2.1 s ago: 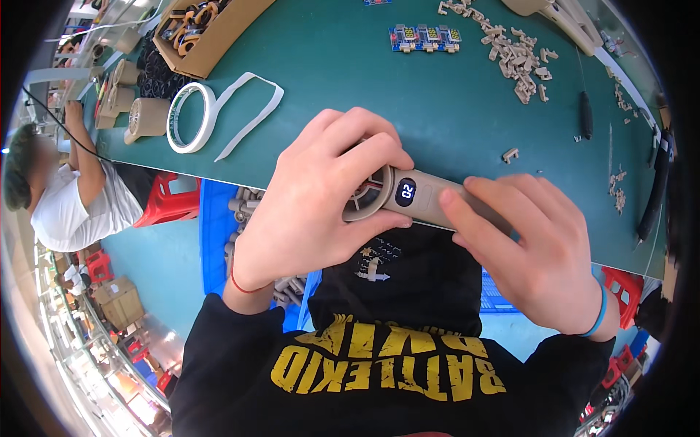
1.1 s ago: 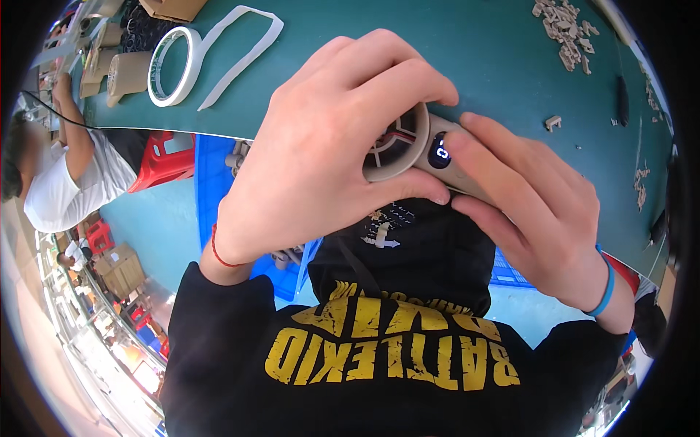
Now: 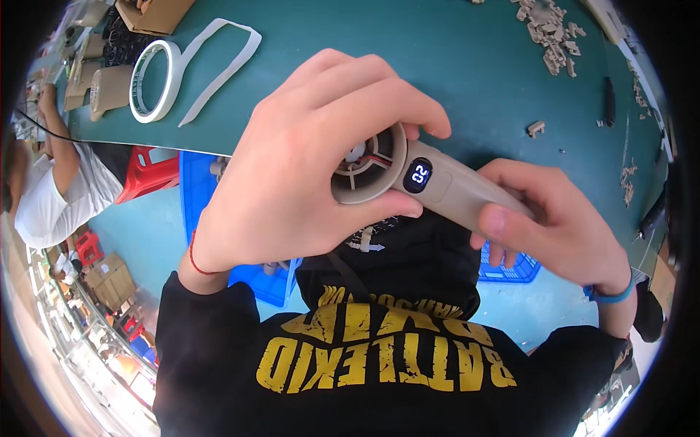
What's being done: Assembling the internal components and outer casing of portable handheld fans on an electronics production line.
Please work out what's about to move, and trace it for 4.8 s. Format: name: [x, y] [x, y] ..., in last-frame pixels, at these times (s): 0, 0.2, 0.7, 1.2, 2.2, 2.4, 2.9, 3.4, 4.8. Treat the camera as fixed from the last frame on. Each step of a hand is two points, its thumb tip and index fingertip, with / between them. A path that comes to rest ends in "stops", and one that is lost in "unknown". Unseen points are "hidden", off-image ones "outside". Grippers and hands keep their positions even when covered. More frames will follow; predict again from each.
beige handheld fan body: [411, 175] [415, 173] [414, 172] [409, 162] [437, 158] [455, 144] [383, 200] stops
beige fan handle cover: [465, 197] [468, 196] [461, 194] [450, 186] [475, 207] [492, 192] [480, 194] stops
left hand: [397, 204]/[426, 127] [397, 203]/[432, 128] [402, 214]/[433, 145] [400, 196]/[429, 143] [427, 184]/[439, 137] [441, 172]/[461, 103] [250, 183]/[175, 24] unknown
right hand: [481, 214]/[474, 189] [480, 221]/[466, 216] [465, 211]/[466, 224] [457, 194]/[450, 199] unknown

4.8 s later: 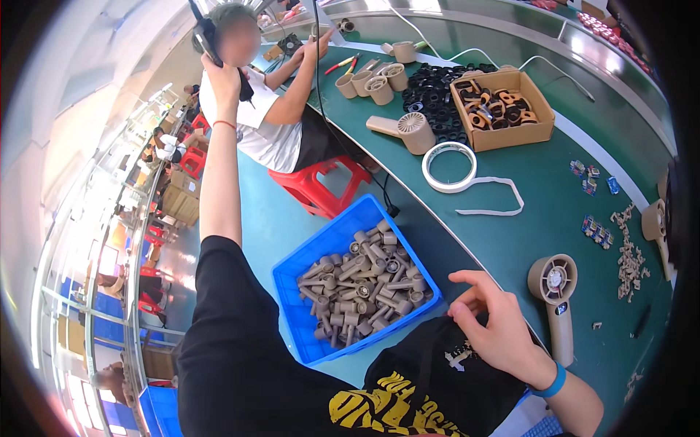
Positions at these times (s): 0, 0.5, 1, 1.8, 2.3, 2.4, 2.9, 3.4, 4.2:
black corded electric screwdriver: [219, 57] [208, 66] [211, 65] [312, 107] [453, 207] [458, 209] [573, 263] [576, 265] [631, 337]
left hand: [227, 42]/[221, 51] [208, 45]/[209, 55] [212, 46]/[208, 55] [292, 79]/[338, 81] [476, 156]/[531, 189] [482, 163]/[533, 195] [585, 282]/[586, 261] [631, 214]/[617, 208] [591, 401]/[632, 284]

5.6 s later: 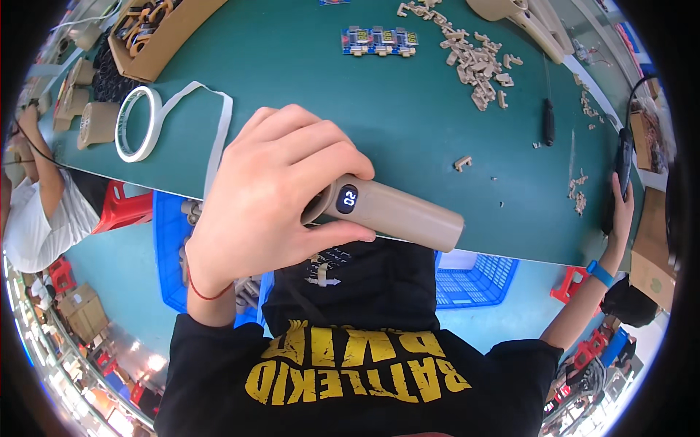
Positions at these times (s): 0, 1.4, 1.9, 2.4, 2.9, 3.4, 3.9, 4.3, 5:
beige handheld fan body: [350, 201] [324, 202] [351, 214] [348, 204] [322, 199] [318, 197] [341, 196] [339, 205] [344, 209]
beige fan handle cover: [401, 215] [374, 214] [404, 224] [403, 215] [372, 213] [370, 211] [392, 211] [390, 217] [381, 215]
black corded electric screwdriver: [621, 175] [610, 160] [613, 171] [616, 184] [620, 201] [622, 184] [607, 187] [601, 198] [601, 198]
left hand: [350, 235]/[352, 176] [340, 233]/[337, 177] [377, 233]/[368, 188] [364, 229]/[360, 176] [340, 233]/[344, 182] [340, 234]/[339, 179] [350, 227]/[350, 169] [342, 233]/[350, 179] [345, 225]/[369, 169]

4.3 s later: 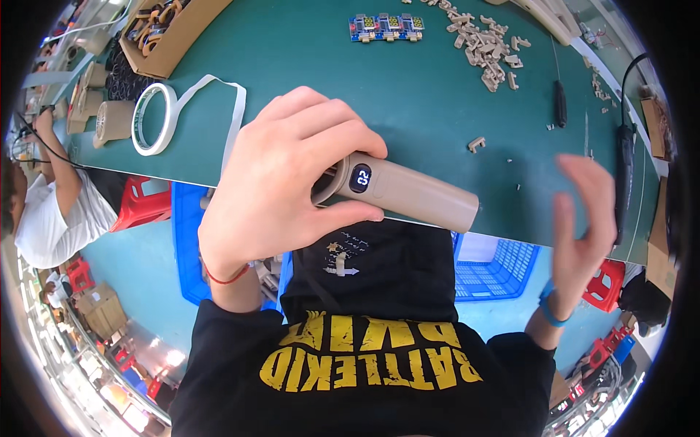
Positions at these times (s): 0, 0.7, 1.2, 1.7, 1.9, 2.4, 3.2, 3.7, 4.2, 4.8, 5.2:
beige handheld fan body: [364, 181] [371, 185] [377, 186] [378, 187] [381, 177] [405, 184] [378, 188] [378, 191] [375, 188] [366, 180] [371, 183]
beige fan handle cover: [416, 194] [406, 191] [413, 207] [411, 204] [405, 196] [433, 203] [495, 200] [473, 201] [476, 204] [425, 201] [408, 204]
left hand: [366, 211]/[375, 155] [370, 203]/[394, 144] [375, 220]/[395, 149] [368, 207]/[393, 149] [357, 187]/[387, 141] [386, 193]/[392, 164] [368, 219]/[358, 182] [369, 217]/[360, 178] [370, 214]/[368, 176] [367, 217]/[404, 123] [362, 224]/[409, 116]
right hand: [554, 199]/[567, 163] [381, 206]/[376, 203] [395, 191]/[372, 191] [392, 220]/[384, 175] [398, 210]/[405, 150] [434, 224]/[438, 169] [483, 216]/[464, 178] [451, 226]/[453, 182] [449, 228]/[454, 184] [424, 230]/[429, 165] [407, 216]/[398, 160]

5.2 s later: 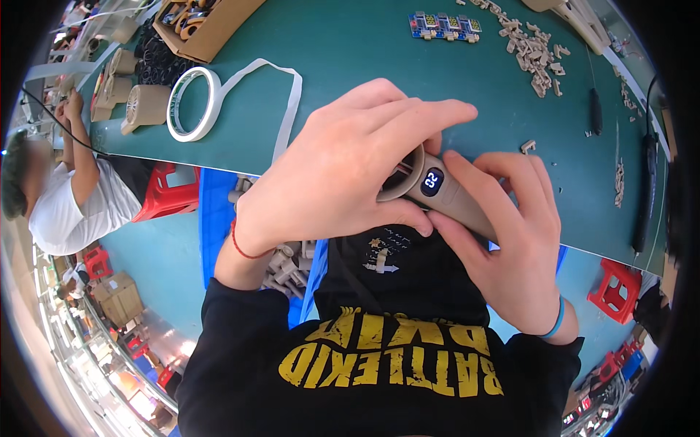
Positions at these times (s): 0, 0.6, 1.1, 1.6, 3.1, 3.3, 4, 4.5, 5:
beige handheld fan body: [428, 182] [426, 184] [425, 183] [427, 185] [427, 193] [432, 231] [452, 148] [452, 157] [429, 157]
beige fan handle cover: [462, 203] [451, 204] [467, 205] [462, 200] [458, 222] [459, 254] hidden hidden [487, 193]
left hand: [415, 223]/[469, 118] [412, 203]/[464, 141] [402, 204]/[457, 146] [419, 214]/[454, 153] [451, 241]/[399, 101] [435, 289]/[418, 141] [467, 190]/[421, 66] [467, 200]/[430, 77] [440, 226]/[395, 76]
right hand: [457, 216]/[456, 161] [443, 230]/[450, 159] [472, 215]/[459, 216] [456, 209]/[465, 227] [437, 230]/[464, 178] [422, 273]/[444, 204] [613, 184]/[599, 171] [622, 176]/[598, 173] [467, 213]/[480, 146]

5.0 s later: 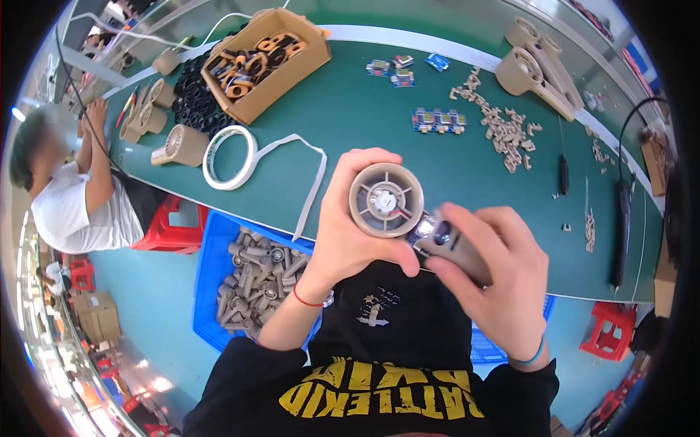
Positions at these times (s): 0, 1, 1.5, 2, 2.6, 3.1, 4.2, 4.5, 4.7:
beige handheld fan body: [416, 224] [409, 243] [385, 263] [407, 262] [418, 235] [396, 238] [413, 219] [420, 221] [422, 220]
beige fan handle cover: [459, 250] [437, 281] [420, 290] [432, 293] [422, 276] [408, 278] [405, 259] [410, 262] [410, 253]
small beige plastic button: [567, 227] [567, 227] [567, 227] [567, 227] [567, 227] [567, 227] [477, 256] [430, 252] [421, 245]
left hand: [423, 276]/[395, 162] [416, 284]/[378, 162] [409, 296]/[343, 177] [428, 327]/[398, 172] [420, 263]/[421, 208] [401, 263]/[409, 233] [402, 245]/[415, 192] [411, 253]/[410, 193] [410, 254]/[408, 194]
right hand: [445, 267]/[454, 215] [424, 299]/[432, 264] [406, 308]/[424, 270] [408, 305]/[427, 287] [429, 284]/[400, 270] [404, 294]/[387, 268] [478, 260]/[477, 233] [437, 258]/[437, 239] [428, 250]/[427, 235]

